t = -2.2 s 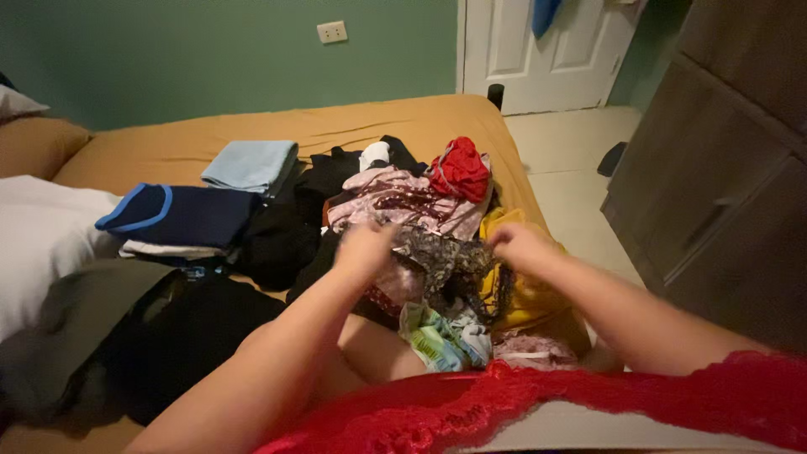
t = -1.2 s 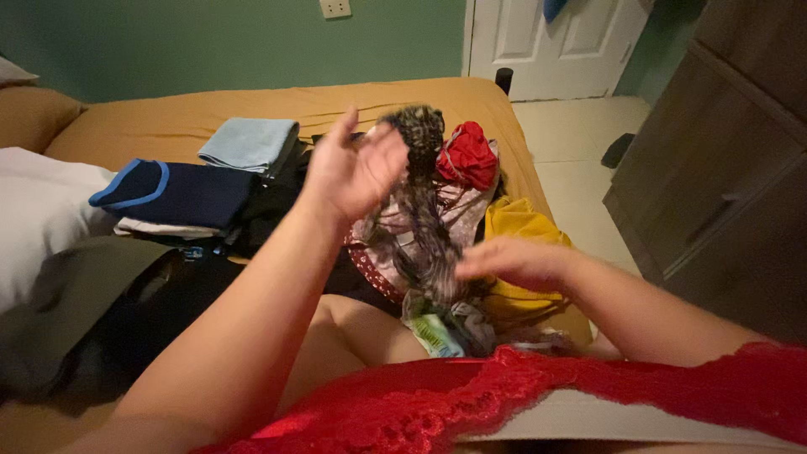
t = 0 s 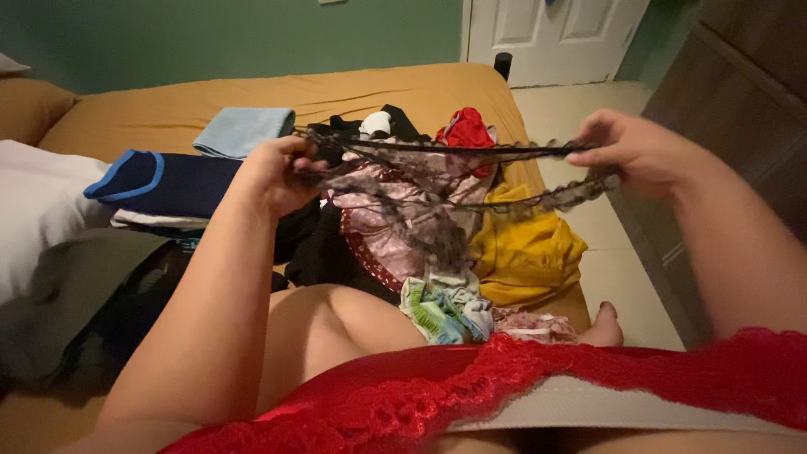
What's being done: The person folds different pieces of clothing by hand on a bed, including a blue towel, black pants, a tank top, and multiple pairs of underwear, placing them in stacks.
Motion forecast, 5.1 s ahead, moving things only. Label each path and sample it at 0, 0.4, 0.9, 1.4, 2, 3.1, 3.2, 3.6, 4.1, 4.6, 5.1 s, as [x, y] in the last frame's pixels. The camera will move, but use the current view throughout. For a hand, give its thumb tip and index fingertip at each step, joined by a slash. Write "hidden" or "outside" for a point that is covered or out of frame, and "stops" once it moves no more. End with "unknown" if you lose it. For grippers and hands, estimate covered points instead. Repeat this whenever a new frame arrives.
black lace underwear: [431, 202] [428, 204] [434, 203] [434, 198] [432, 192] [418, 187] [419, 183] [424, 179] [407, 67] [424, 265] [416, 239]
left hand: [301, 144]/[301, 153] [291, 150]/[301, 129] [306, 162]/[311, 165] [299, 128]/[333, 146] [299, 121]/[312, 96] [260, 134]/[250, 102] [241, 125]/[245, 107] [241, 119]/[252, 109] [231, 16]/outside [262, 271]/[258, 261] [281, 209]/[276, 200]
right hand: [576, 161]/[579, 141] [572, 182]/[558, 171] [583, 192]/[561, 152] [581, 189]/[567, 144] [575, 205]/[560, 150] [571, 181]/[563, 192] [573, 173]/[566, 187] [593, 143]/[590, 149] [592, 50]/[589, 32] [587, 272]/[578, 268] [549, 211]/[543, 207]

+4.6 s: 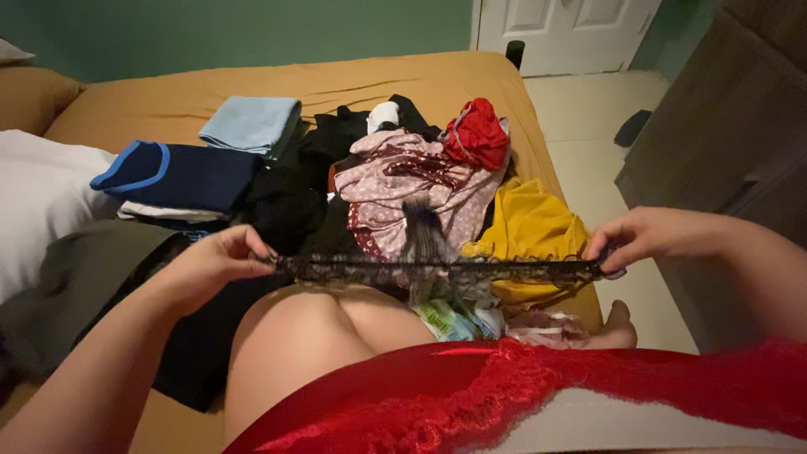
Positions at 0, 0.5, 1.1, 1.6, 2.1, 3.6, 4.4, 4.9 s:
black lace underwear: [431, 261] [422, 235] [427, 221] [448, 218] [447, 233] [445, 201] [291, 255] [198, 304]
left hand: [267, 267]/[262, 257] [285, 204]/[280, 195] [440, 213]/[421, 184] [459, 182]/[470, 171] [467, 191]/[465, 165] [427, 172]/[448, 176] [286, 245]/[306, 246] [205, 286]/[165, 269]
right hand: [600, 267]/[591, 262] [560, 204]/[554, 200] [434, 265]/[429, 239] [473, 188]/[450, 190] [463, 202]/[445, 187] [451, 175]/[445, 181] [357, 223]/[352, 231] [355, 246]/[354, 254]

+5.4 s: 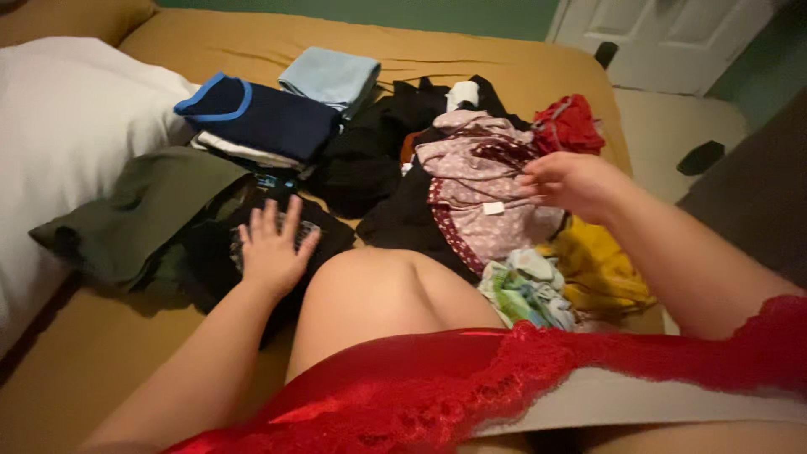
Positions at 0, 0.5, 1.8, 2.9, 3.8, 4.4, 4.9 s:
pink ruffled underwear: hidden [600, 322] [634, 210] [614, 199] [522, 228] [533, 217] [560, 172]
left hand: [316, 236]/[296, 200] [483, 191]/[477, 154] [543, 154]/[560, 160] [537, 199]/[544, 196] [420, 225]/[415, 219] [430, 166]/[439, 178] [393, 59]/[393, 117]
right hand: [539, 166]/[532, 173] [580, 340]/[559, 300] [588, 175]/[562, 170] [639, 101]/[622, 88] [542, 196]/[543, 195] [586, 179]/[579, 191] [657, 146]/[634, 166]

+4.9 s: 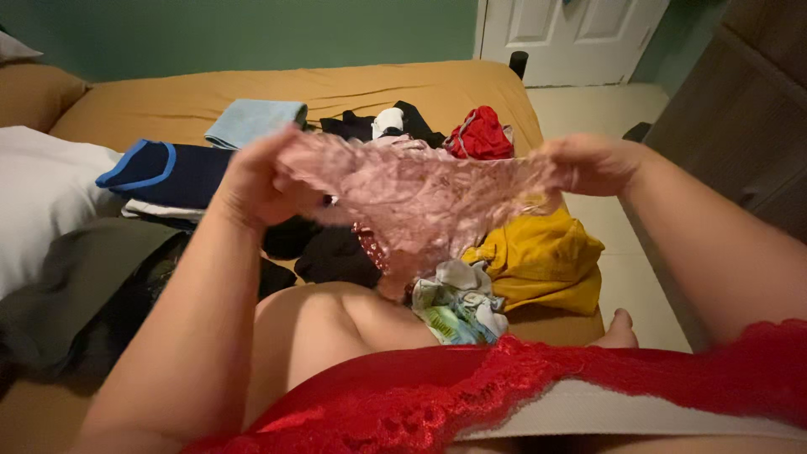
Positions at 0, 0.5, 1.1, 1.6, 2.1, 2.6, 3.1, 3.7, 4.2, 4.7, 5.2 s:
pink ruffled underwear: [419, 199] [427, 193] [410, 198] [427, 217] [403, 182] [410, 187] [427, 116] [445, 244] [438, 196] [434, 199] [453, 198]
left hand: [265, 115]/[276, 168] [294, 155]/[310, 172] [219, 117]/[270, 103] [279, 130]/[296, 144] [194, 67]/[219, 83] [204, 115]/[226, 123] [277, 100]/[285, 95] [315, 251]/[309, 252] [347, 155]/[338, 165] [433, 169]/[421, 149] [470, 178]/[464, 169]
right hand: [551, 146]/[538, 167] [568, 164]/[576, 180] [590, 182]/[600, 188] [566, 187]/[565, 198] [563, 181]/[563, 189] [587, 155]/[585, 171] [574, 78]/[586, 75] [580, 262]/[587, 261] [545, 185]/[556, 192] [432, 234]/[436, 206] [472, 186]/[473, 164]

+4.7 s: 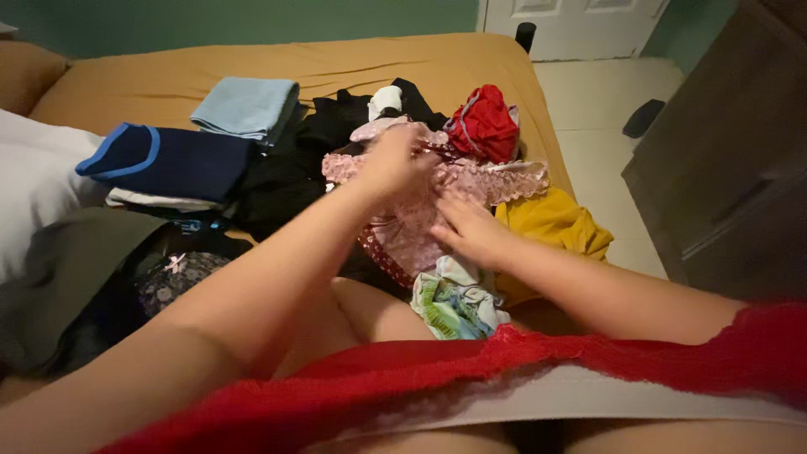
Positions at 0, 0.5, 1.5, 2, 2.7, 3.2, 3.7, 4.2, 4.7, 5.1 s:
pink ruffled underwear: [435, 192] [455, 193] [462, 159] [453, 175] [307, 223] [194, 288] [208, 299] [175, 296] stops
green, blue and white patterned garment: [456, 301] [456, 301] [456, 301] [456, 301] [456, 301] [456, 301] [456, 301] [456, 301] [455, 318] [494, 245]
left hand: [433, 157]/[421, 134] [474, 169]/[468, 158] [402, 129]/[457, 162] [428, 149]/[444, 135] [289, 214]/[309, 206] [165, 286]/[93, 295] [257, 287]/[228, 260] [269, 219]/[240, 196] [405, 284]/[406, 214] [378, 208]/[378, 204]
right hand: [432, 228]/[436, 197] [477, 178]/[478, 152] [479, 131]/[450, 134] [464, 145]/[454, 145] [334, 196]/[324, 197] [332, 226]/[331, 236] [354, 241]/[353, 251] [445, 256]/[438, 257] [484, 336]/[458, 294] [516, 195]/[507, 192]

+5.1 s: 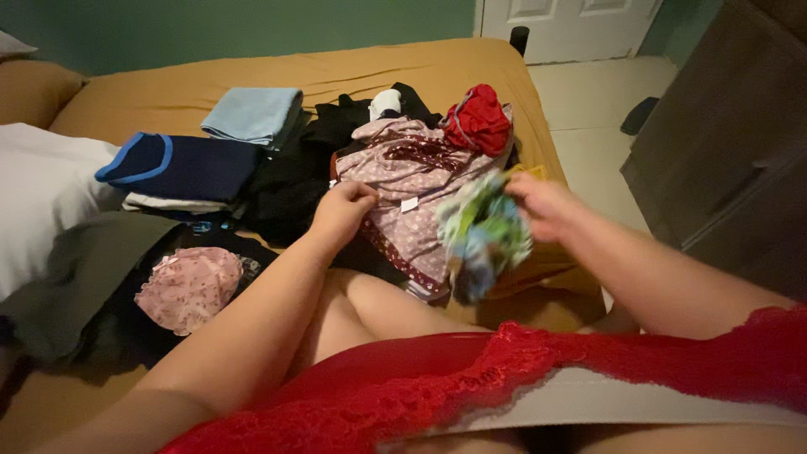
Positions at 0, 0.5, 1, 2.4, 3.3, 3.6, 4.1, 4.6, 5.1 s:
green, blue and white patterned garment: [483, 233] [474, 263] stops
white sock with black tip: [385, 103] [385, 103] [387, 103] [411, 170] [402, 141] [411, 181] [414, 190] [422, 176] [408, 150]
left hand: [373, 202]/[374, 199] [402, 160]/[398, 156] [382, 114]/[379, 105] [396, 158]/[399, 150] [352, 107]/[378, 123] [403, 129]/[410, 156] [397, 140]/[393, 152] [406, 139]/[412, 154] [390, 112]/[386, 107]
right hand: [502, 187]/[495, 185] [424, 209]/[421, 182] [418, 231]/[413, 199] [421, 156]/[420, 151] [442, 119]/[440, 114] [430, 136]/[427, 143] [407, 162]/[410, 157] [428, 142]/[430, 137] [415, 147]/[414, 137]

